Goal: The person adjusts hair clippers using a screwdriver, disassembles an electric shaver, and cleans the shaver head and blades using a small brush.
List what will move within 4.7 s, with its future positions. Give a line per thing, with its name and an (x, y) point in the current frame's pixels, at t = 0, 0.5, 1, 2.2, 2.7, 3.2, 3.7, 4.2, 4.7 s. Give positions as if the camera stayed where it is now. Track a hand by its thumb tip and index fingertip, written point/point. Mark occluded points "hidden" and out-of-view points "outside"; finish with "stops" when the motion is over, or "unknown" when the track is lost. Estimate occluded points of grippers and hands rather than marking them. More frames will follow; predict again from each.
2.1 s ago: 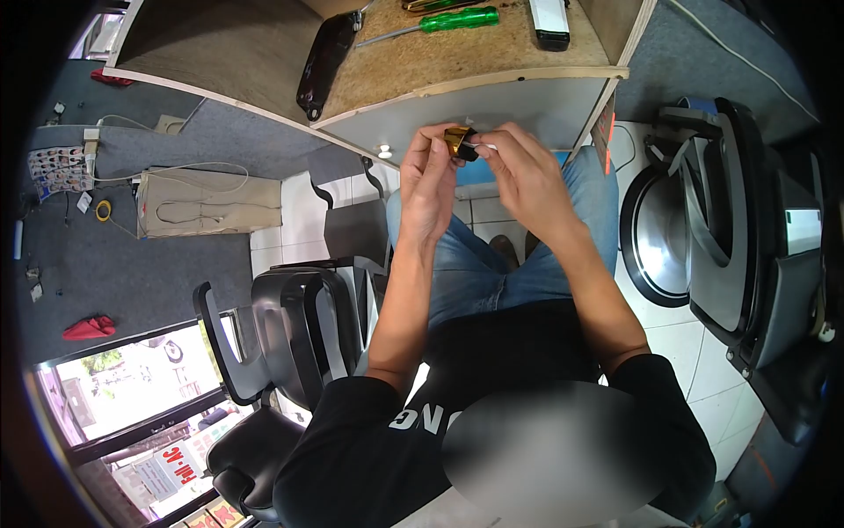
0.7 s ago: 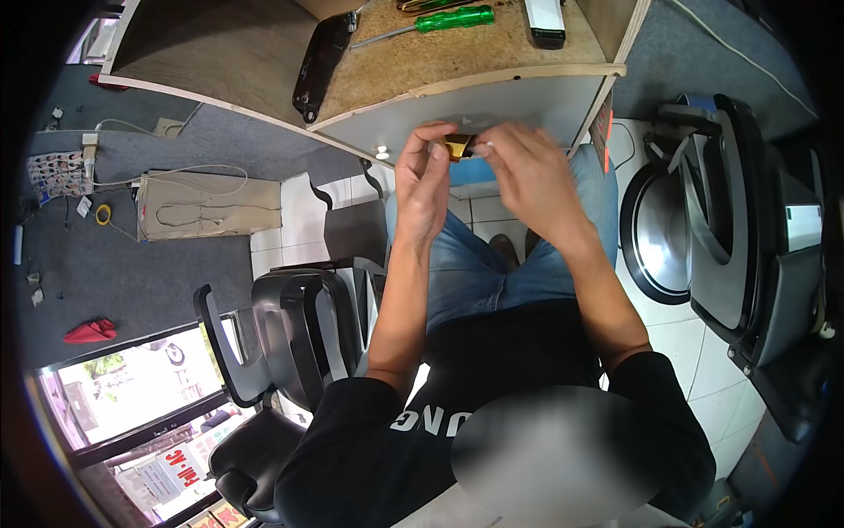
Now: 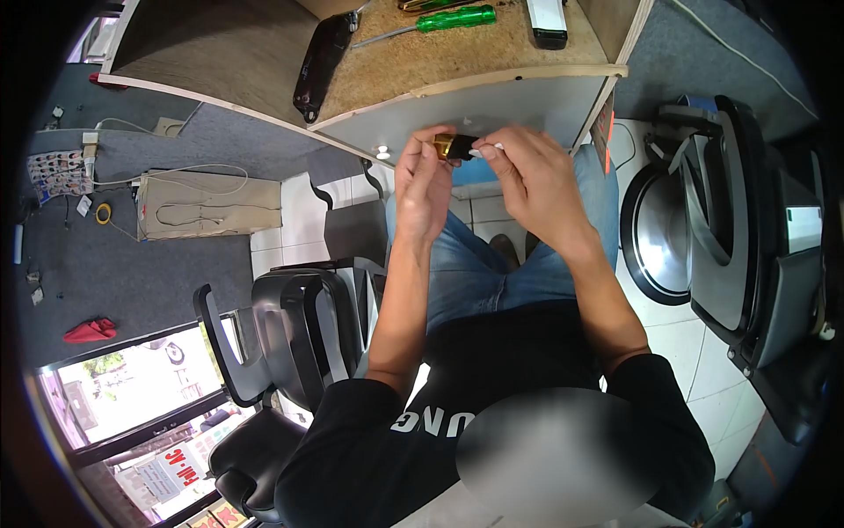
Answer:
small white cleaning brush: (487, 149) (478, 154) (472, 158) (467, 168) (477, 161) (470, 162) (476, 157) (473, 151) (471, 148)
right hand: (488, 155)/(488, 151) (479, 157)/(477, 151) (473, 163)/(475, 158) (466, 178)/(466, 171) (473, 167)/(475, 160) (474, 167)/(469, 154) (474, 166)/(467, 154) (474, 156)/(472, 148) (469, 148)/(467, 140)

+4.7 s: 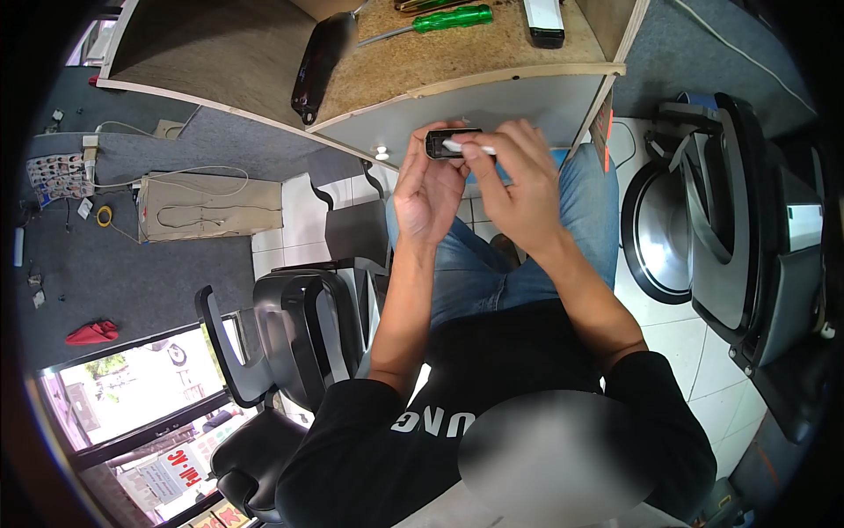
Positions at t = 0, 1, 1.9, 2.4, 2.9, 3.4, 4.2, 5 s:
small white cleaning brush: (468, 148) (483, 135) (502, 136) (493, 137) (507, 132) (478, 158) (495, 151) (485, 168)
left hand: (417, 147)/(439, 125) (425, 142)/(445, 120) (438, 146)/(448, 127) (442, 145)/(453, 125) (437, 148)/(445, 126) (443, 151)/(456, 135) (423, 154)/(439, 130) (428, 162)/(449, 139)
right hand: (466, 149)/(464, 140) (483, 135)/(488, 135) (501, 134)/(500, 130) (491, 134)/(491, 130) (507, 127)/(507, 126) (478, 162)/(483, 159) (495, 158)/(487, 145) (473, 176)/(476, 167)

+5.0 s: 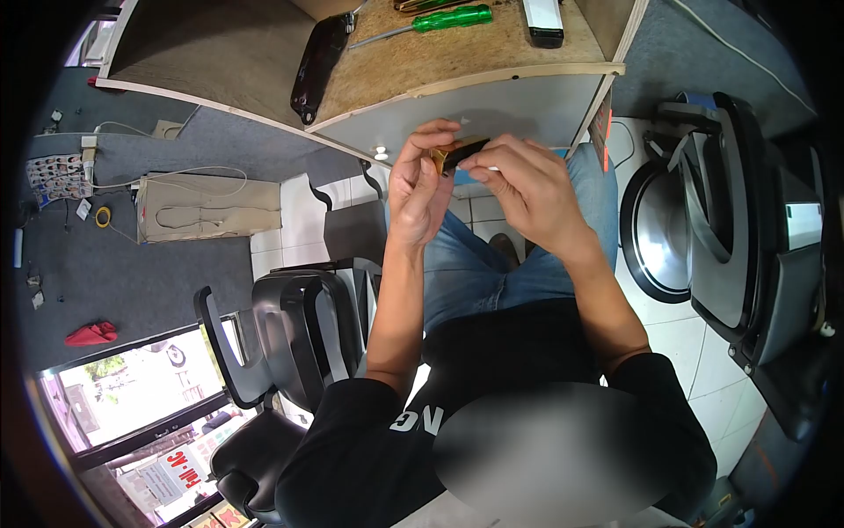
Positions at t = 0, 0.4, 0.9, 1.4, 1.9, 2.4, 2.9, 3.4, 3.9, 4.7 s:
gold and black shaver foil head: (456, 154) (456, 155) (457, 151) (459, 154) (451, 156) (453, 155) (453, 152) (448, 150) (454, 140) (449, 137)
small white cleaning brush: (485, 168) (485, 163) (497, 155) (473, 178) (463, 176) (464, 174) (468, 169) (459, 175) (456, 167) (490, 132)
left hand: (428, 161)/(449, 138) (433, 160)/(451, 138) (429, 161)/(444, 131) (428, 167)/(444, 133) (421, 167)/(443, 138) (428, 166)/(442, 133) (419, 165)/(437, 131) (414, 161)/(435, 132) (417, 158)/(438, 128) (415, 147)/(428, 123)
right hand: (473, 175)/(476, 166) (479, 168)/(487, 161) (492, 158)/(496, 154) (469, 183)/(469, 177) (467, 184)/(469, 172) (466, 180)/(467, 174) (464, 176)/(461, 168) (454, 181)/(448, 169) (450, 178)/(443, 161) (491, 133)/(485, 123)

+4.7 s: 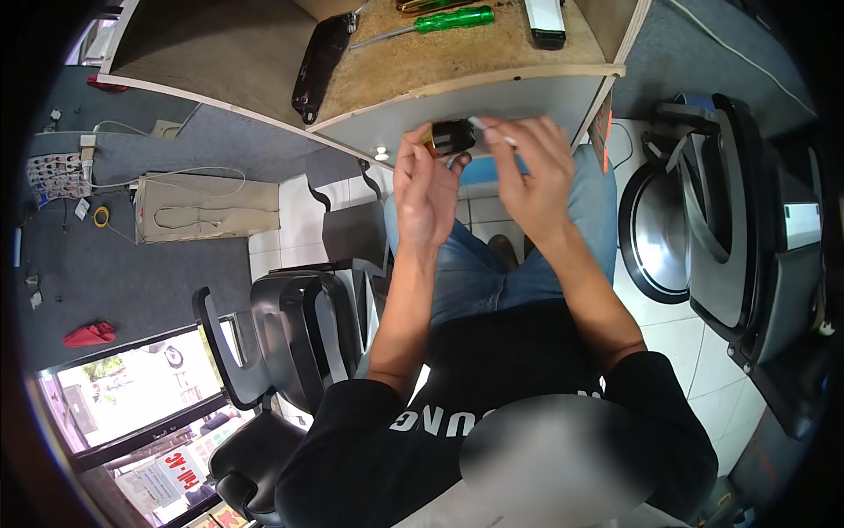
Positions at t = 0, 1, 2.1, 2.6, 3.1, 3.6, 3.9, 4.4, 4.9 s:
gold and black shaver foil head: (451, 137) (449, 139) (461, 145) (440, 139) (428, 171) (435, 171) (438, 167) (450, 169) (447, 172)
small white cleaning brush: (492, 132) (489, 140) (494, 139) (528, 129) (467, 160) (463, 164) (472, 169) (471, 183) (478, 188)
left hand: (417, 147)/(430, 123) (412, 145)/(434, 118) (440, 155)/(444, 134) (396, 142)/(430, 126) (379, 145)/(425, 145) (391, 140)/(448, 151) (384, 140)/(450, 150) (409, 133)/(470, 169) (411, 131)/(465, 180)
right hand: (493, 133)/(487, 123) (484, 147)/(480, 134) (494, 132)/(497, 137) (524, 124)/(517, 124) (466, 159)/(463, 155) (462, 166)/(465, 162) (467, 171)/(466, 169) (472, 175)/(475, 176) (474, 184)/(476, 186)

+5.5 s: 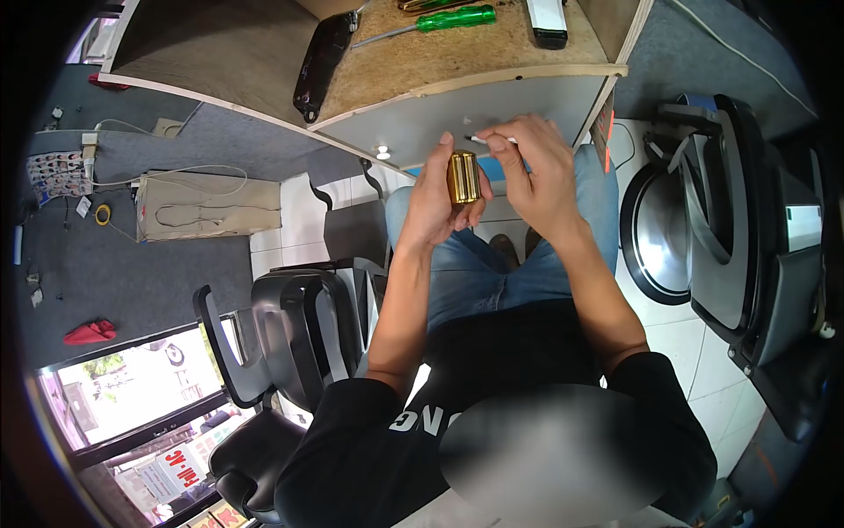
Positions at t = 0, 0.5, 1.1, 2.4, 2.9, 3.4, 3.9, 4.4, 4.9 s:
gold and black shaver foil head: (463, 177) (463, 179) (469, 161) (462, 158) stops
small white cleaning brush: (492, 140) (478, 175) (513, 145) (484, 151) (477, 163) (479, 153) (470, 170) (475, 150) (473, 160)
left hand: (442, 135)/(482, 192) (439, 133)/(483, 184) (436, 129)/(483, 143) (422, 132)/(468, 135) (424, 134)/(468, 139) (426, 135)/(470, 142) (419, 136)/(464, 138) (428, 136)/(475, 141) (421, 134)/(468, 137)
right hand: (487, 146)/(490, 147) (484, 162)/(481, 164) (519, 135)/(503, 140) (481, 151)/(480, 148) (477, 157)/(481, 159) (478, 151)/(476, 150) (468, 166)/(473, 166) (473, 154)/(478, 157) (468, 163)/(470, 160)

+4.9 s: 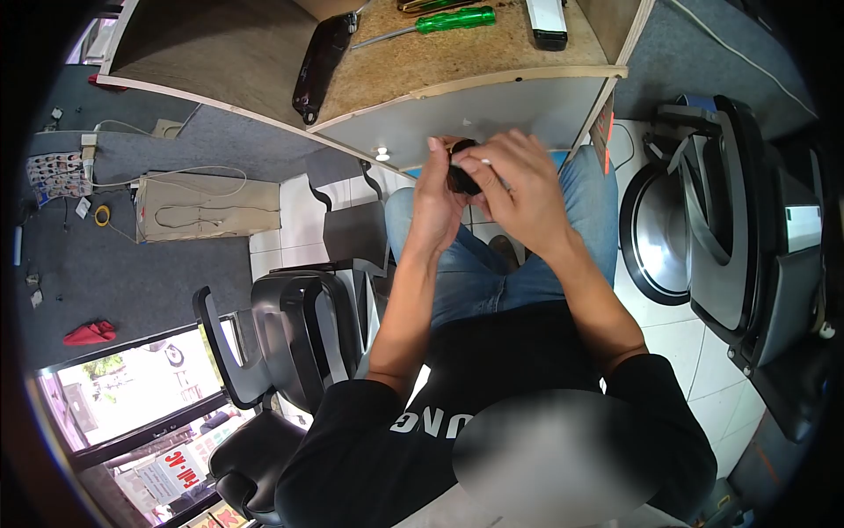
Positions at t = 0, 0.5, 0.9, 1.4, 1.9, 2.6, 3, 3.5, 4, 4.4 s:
gold and black shaver foil head: (462, 166) (462, 165) (469, 168) (465, 164) (464, 161) (464, 160) (461, 158) (461, 157) (460, 156) (429, 148)
small white cleaning brush: (473, 162) (483, 158) (485, 147) (487, 159) (487, 163) (477, 170) (482, 163) (481, 159) (465, 164) (478, 162)
left hand: (420, 136)/(468, 139) (423, 138)/(470, 139) (430, 139)/(474, 142) (434, 135)/(471, 138) (434, 137)/(470, 139) (433, 141)/(472, 138) (431, 136)/(467, 137) (431, 137)/(465, 135) (431, 137)/(464, 135) (386, 126)/(435, 122)
right hand: (468, 165)/(470, 162) (479, 157)/(481, 160) (481, 147)/(485, 152) (479, 160)/(487, 162) (478, 168)/(484, 171) (471, 171)/(477, 170) (473, 174)/(472, 168) (469, 169)/(479, 164) (459, 172)/(476, 169) (475, 160)/(475, 162)

